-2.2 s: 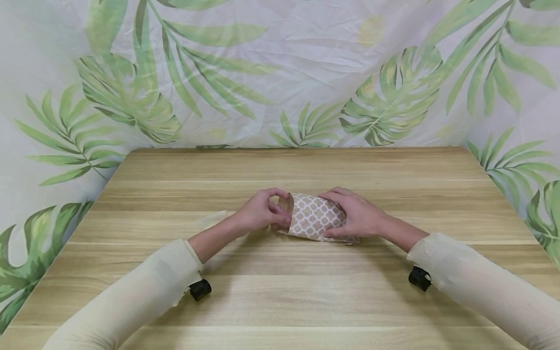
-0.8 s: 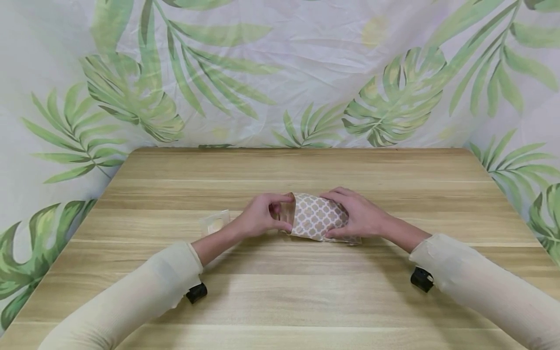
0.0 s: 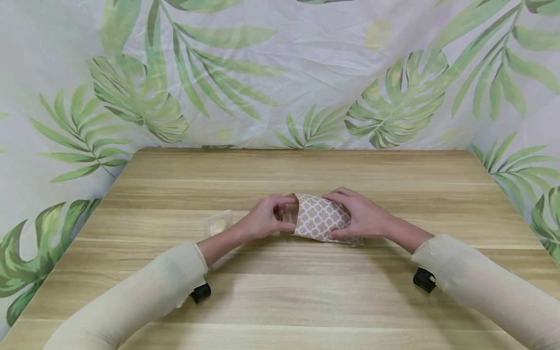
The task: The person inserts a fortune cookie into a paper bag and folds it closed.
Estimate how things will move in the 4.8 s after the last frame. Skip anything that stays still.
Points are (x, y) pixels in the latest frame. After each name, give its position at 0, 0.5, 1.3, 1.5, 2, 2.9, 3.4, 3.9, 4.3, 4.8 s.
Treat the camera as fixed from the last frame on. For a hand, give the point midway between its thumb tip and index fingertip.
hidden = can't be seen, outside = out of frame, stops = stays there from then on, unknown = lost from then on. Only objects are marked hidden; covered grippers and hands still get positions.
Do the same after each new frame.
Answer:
fortune cookie in clear wrapper: (219, 227) (219, 227) (219, 227) (219, 227) (223, 228) (234, 221) (239, 216) stops
left hand: (286, 215) (266, 210) (236, 211) (230, 212) (220, 221) (228, 216) stops

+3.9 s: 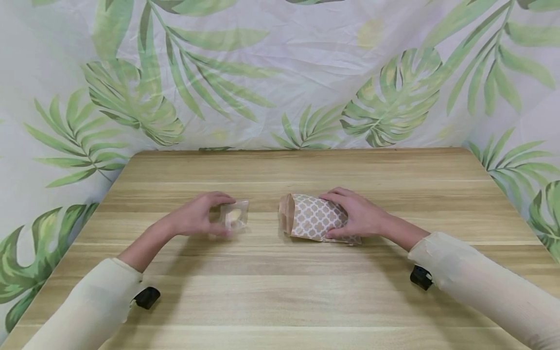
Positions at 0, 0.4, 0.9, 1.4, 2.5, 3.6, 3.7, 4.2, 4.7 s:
fortune cookie in clear wrapper: (234, 217) (234, 216) (234, 215) (236, 216) (246, 214) (260, 213) (262, 213) (270, 216) (277, 213)
left hand: (225, 215) (224, 216) (226, 217) (228, 217) (235, 216) (250, 216) (251, 217) (258, 219) (266, 214)

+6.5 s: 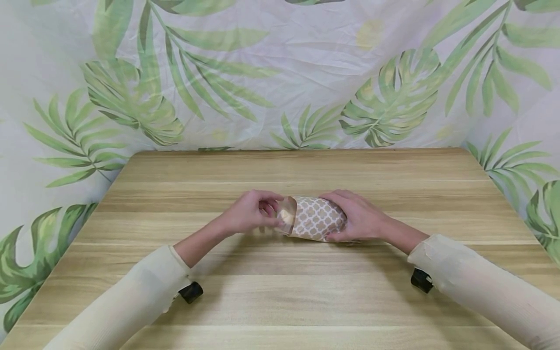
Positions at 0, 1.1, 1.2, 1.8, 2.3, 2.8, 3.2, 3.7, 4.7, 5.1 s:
fortune cookie in clear wrapper: (285, 215) (288, 217) (288, 217) (289, 219) (288, 220) (289, 217) (290, 216) (291, 215) (292, 221) (293, 223)
left hand: (273, 212) (278, 214) (279, 215) (282, 218) (280, 220) (278, 216) (278, 214) (280, 215) (288, 218) (281, 221)

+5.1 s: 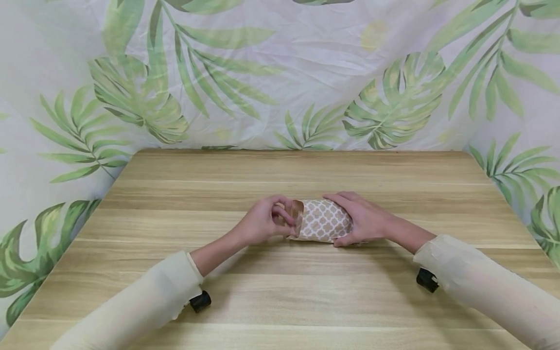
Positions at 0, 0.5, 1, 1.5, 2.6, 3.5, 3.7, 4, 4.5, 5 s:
brown paper bag with white lattice pattern: (328, 222) (329, 221) (329, 221) (328, 221) (329, 224) (325, 227) (321, 228) (313, 229) (313, 228) (312, 216)
left hand: (285, 220) (285, 217) (288, 219) (290, 219) (277, 209) (272, 206) (275, 206) (282, 204) (290, 204) (292, 193)
right hand: (318, 219) (318, 218) (318, 218) (318, 219) (319, 208) (319, 208) (319, 205) (315, 204) (312, 204) (310, 195)

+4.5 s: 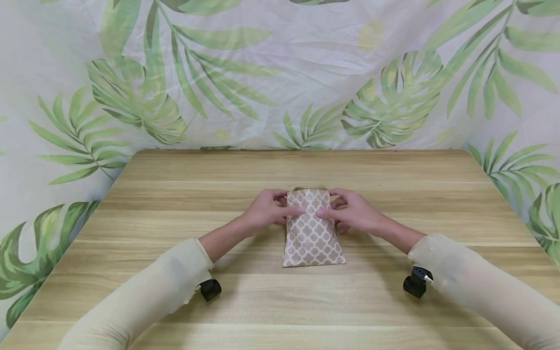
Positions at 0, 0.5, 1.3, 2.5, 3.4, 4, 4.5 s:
brown paper bag with white lattice pattern: (312, 227) (310, 215) (310, 201) stops
left hand: (288, 204) (291, 193) (294, 182) (290, 194) (289, 200) (290, 198) (295, 181)
right hand: (311, 203) (309, 194) (312, 185) (317, 195) (314, 200) (311, 193) (312, 179)

